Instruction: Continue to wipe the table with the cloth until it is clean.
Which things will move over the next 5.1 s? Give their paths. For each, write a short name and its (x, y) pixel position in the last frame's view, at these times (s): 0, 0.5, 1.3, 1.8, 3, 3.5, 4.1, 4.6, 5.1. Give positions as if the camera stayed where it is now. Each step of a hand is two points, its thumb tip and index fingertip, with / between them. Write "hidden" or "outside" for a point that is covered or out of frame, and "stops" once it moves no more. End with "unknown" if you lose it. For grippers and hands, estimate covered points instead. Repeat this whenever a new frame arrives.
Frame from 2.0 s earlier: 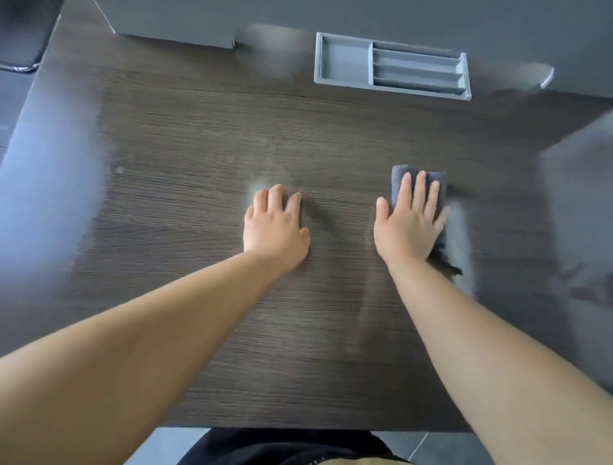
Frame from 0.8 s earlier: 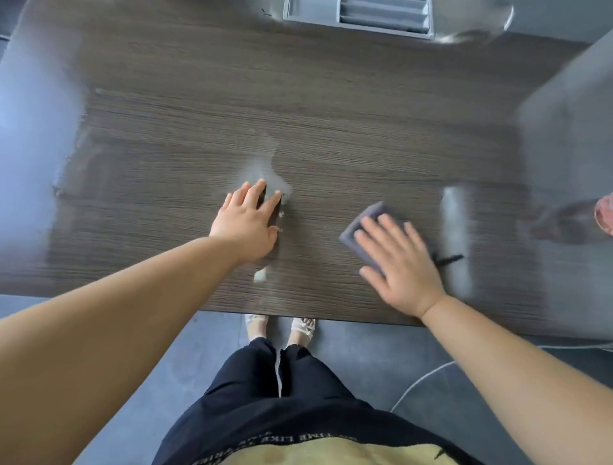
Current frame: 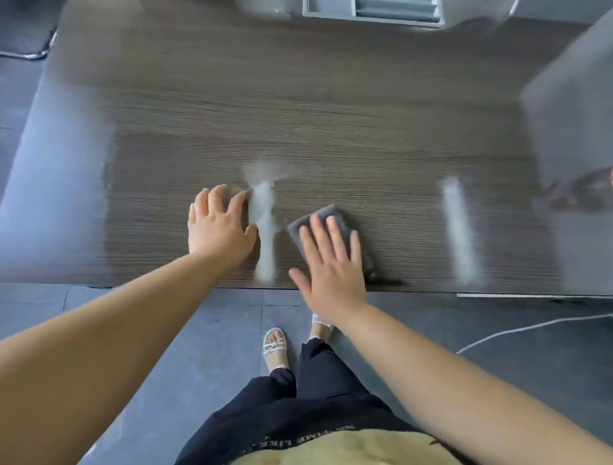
folded gray cloth: (328, 242) (277, 244) (277, 184) (271, 158) (303, 70) (273, 60) (240, 53) (256, 27) (258, 20)
left hand: (254, 220)/(241, 188) (240, 238)/(228, 191) (208, 196)/(206, 169) (207, 184)/(198, 154) (209, 99)/(194, 70) (218, 99)/(195, 75) stops
right hand: (294, 265)/(308, 226) (258, 279)/(257, 242) (246, 209)/(257, 172) (250, 192)/(248, 157) (268, 74)/(287, 49) (239, 68)/(259, 44) (225, 75)/(224, 52) (235, 42)/(239, 16) (237, 34)/(242, 7)

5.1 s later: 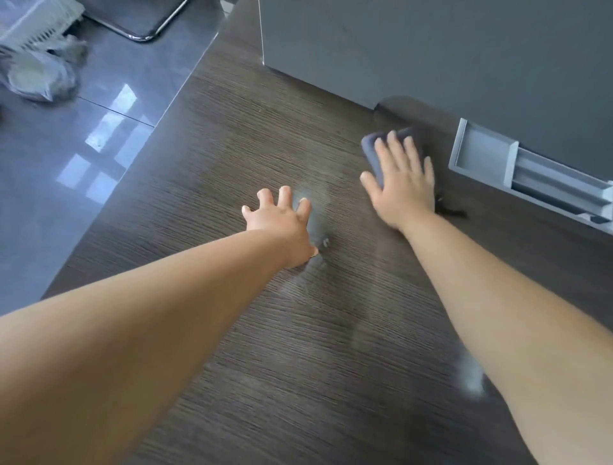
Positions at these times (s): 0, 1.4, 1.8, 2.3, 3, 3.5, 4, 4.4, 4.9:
folded gray cloth: (397, 163) (314, 118) (295, 112) (290, 138) (285, 275) (301, 290) (291, 301) (230, 409) (199, 315)
left hand: (319, 245)/(302, 200) (245, 220)/(247, 198) (241, 230)/(248, 204) (214, 248)/(228, 233) (194, 343)/(193, 311) (189, 386)/(161, 334) (183, 401)/(160, 337) (155, 404)/(152, 339) (169, 406)/(156, 342)
right hand: (367, 171)/(382, 138) (285, 133)/(295, 101) (270, 128)/(277, 98) (255, 152)/(272, 119) (278, 315)/(260, 276) (281, 325)/(275, 281) (266, 333)/(268, 284) (216, 456)/(205, 402) (178, 360)/(174, 308)

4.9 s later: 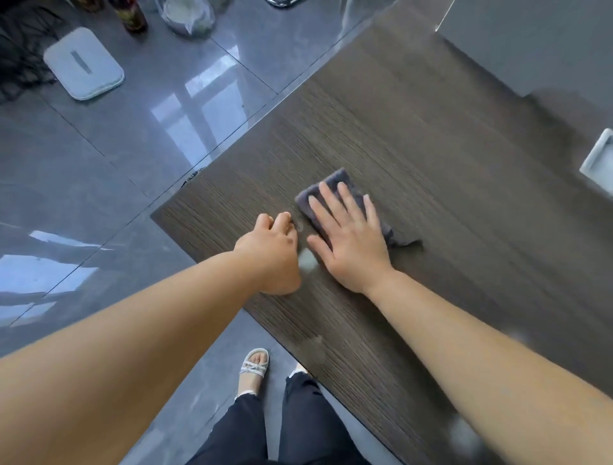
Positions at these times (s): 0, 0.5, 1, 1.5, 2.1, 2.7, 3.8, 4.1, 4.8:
folded gray cloth: (337, 206) (326, 175) (284, 224) (278, 228) (279, 297) (336, 351) (589, 369) (552, 303) (592, 203)
left hand: (295, 266)/(291, 218) (278, 241)/(280, 218) (212, 280)/(215, 251) (208, 288)/(212, 257) (222, 299)/(232, 273) (271, 322)/(286, 292) (457, 333)/(460, 308) (480, 295)/(485, 272) (529, 213)/(540, 194)
right hand: (311, 234)/(315, 196) (295, 196)/(309, 164) (249, 248)/(264, 210) (243, 241)/(263, 204) (250, 325)/(260, 284) (308, 377)/(313, 335) (551, 362)/(572, 335) (513, 295)/(549, 274) (564, 200)/(587, 180)

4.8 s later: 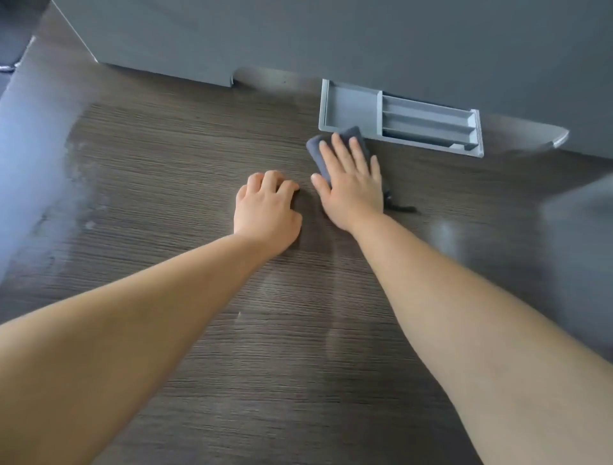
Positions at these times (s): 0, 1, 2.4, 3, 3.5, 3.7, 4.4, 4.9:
folded gray cloth: (341, 159) (351, 103) (349, 103) (355, 119) (363, 120) (352, 122) (370, 126) (408, 132)
left hand: (291, 205)/(294, 177) (324, 154)/(319, 122) (326, 151)/(318, 120) (327, 154)/(317, 125) (328, 154)/(318, 123) (326, 152)/(318, 124) (328, 152)/(320, 126) (377, 159)/(366, 127)
right hand: (318, 170)/(326, 138) (328, 113)/(337, 93) (327, 118)/(335, 97) (358, 134)/(340, 119) (360, 138)/(347, 116) (330, 138)/(333, 111) (345, 145)/(357, 112) (377, 139)/(390, 115)

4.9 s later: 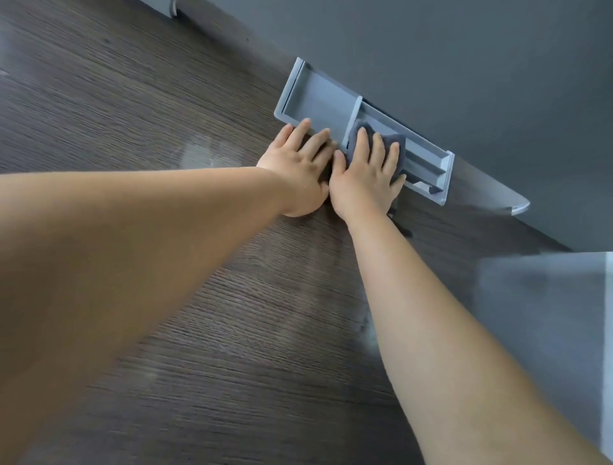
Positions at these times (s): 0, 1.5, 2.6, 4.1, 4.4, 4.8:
folded gray cloth: (376, 153) (436, 185) (385, 131) (423, 159) (442, 171) (443, 179)
left hand: (333, 173)/(333, 132) (360, 198)/(336, 138) stops
right hand: (341, 150)/(364, 127) (412, 182)/(430, 161) (367, 141)/(378, 113) (397, 157)/(418, 140) (412, 173)/(436, 155) (415, 175)/(437, 160)

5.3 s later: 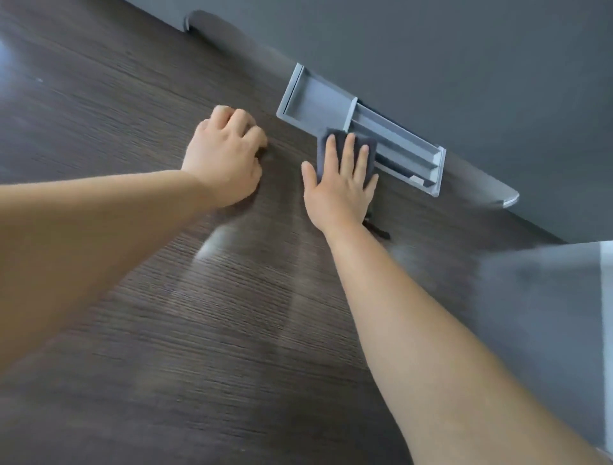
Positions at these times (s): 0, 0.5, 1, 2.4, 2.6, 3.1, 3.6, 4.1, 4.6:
folded gray cloth: (346, 161) (285, 103) (269, 121) outside outside outside outside outside outside
left hand: (258, 156)/(255, 145) (207, 178)/(217, 163) (168, 223)/(187, 220) outside outside outside outside outside outside
right hand: (311, 161)/(336, 134) (246, 108)/(272, 80) (229, 126)/(256, 97) outside outside outside outside outside outside

